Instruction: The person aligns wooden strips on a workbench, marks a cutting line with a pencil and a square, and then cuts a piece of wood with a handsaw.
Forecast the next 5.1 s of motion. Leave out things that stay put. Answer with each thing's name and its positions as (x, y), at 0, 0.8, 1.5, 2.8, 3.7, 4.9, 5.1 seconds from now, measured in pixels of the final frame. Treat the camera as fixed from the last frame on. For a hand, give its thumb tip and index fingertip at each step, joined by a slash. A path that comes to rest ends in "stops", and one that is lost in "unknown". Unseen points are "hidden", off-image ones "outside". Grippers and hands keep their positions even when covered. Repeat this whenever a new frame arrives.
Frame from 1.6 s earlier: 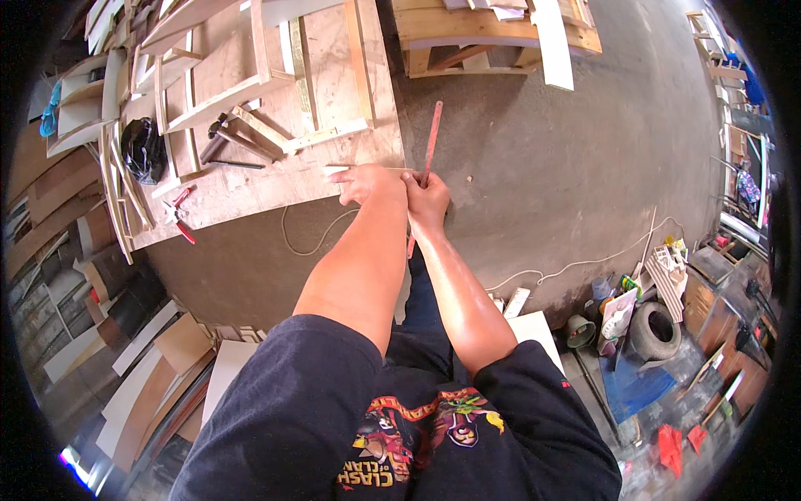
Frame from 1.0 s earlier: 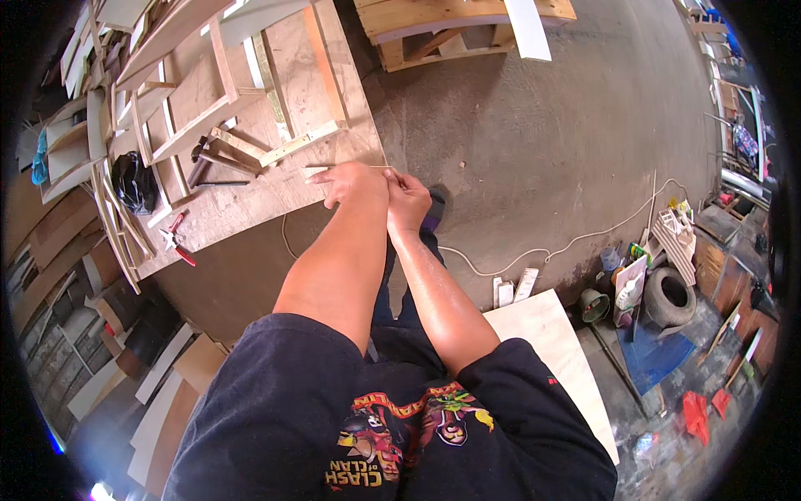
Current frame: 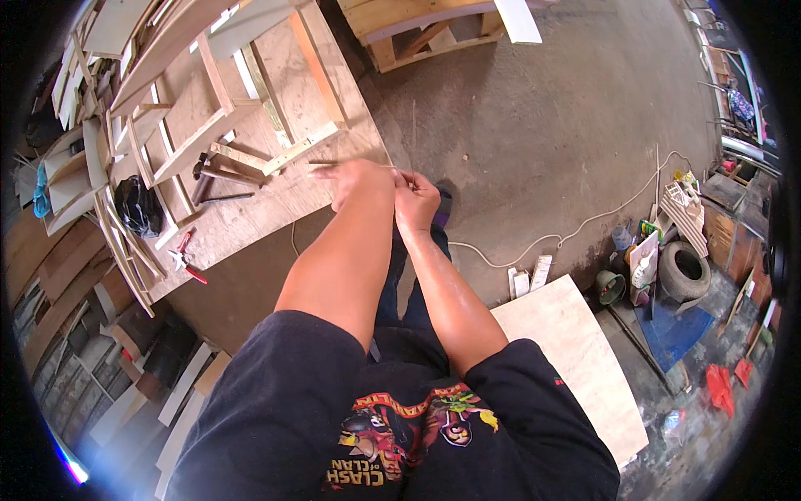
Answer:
thin red hacksaw blade: (413, 173) (397, 179) (393, 173) (391, 169) (394, 178) (392, 168) (398, 183)
right hand: (395, 169)/(395, 177) (410, 226)/(407, 192) (407, 217)/(404, 181) (409, 218)/(402, 181) (411, 222)/(403, 186) (407, 205)/(403, 172) (411, 225)/(405, 191)

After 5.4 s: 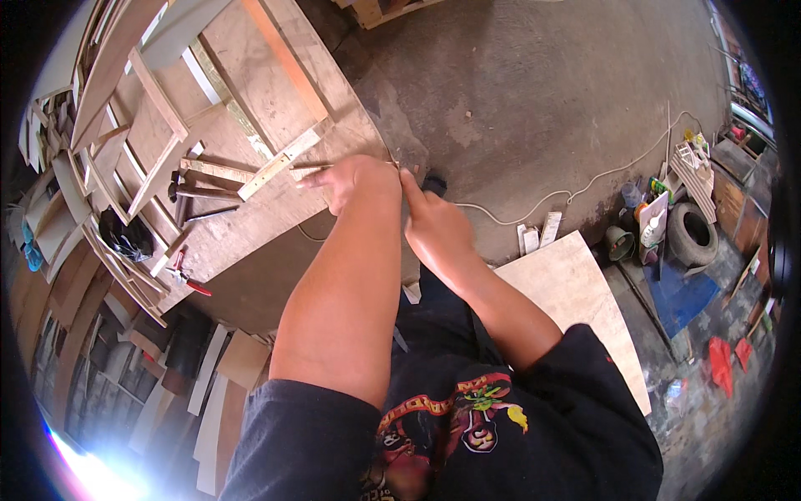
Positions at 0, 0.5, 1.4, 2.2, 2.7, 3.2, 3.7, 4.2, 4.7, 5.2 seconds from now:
right hand: (417, 213)/(409, 172) (421, 220)/(410, 182) (409, 197)/(401, 156) (409, 194)/(400, 156) (416, 208)/(408, 170) (420, 215)/(412, 177) (422, 220)/(413, 184) (419, 224)/(411, 185) (418, 207)/(411, 169) (412, 202)/(406, 162)

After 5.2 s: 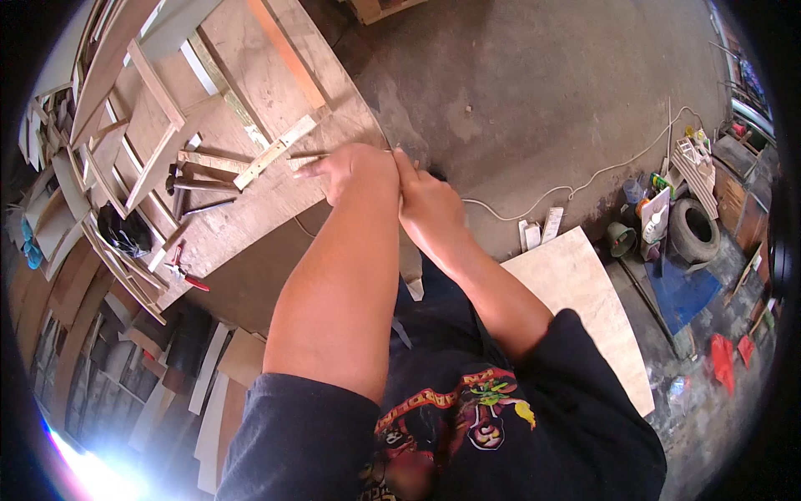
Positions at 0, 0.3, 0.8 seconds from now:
right hand: (411, 193)/(405, 152) (415, 209)/(408, 167) (409, 188)/(403, 148)

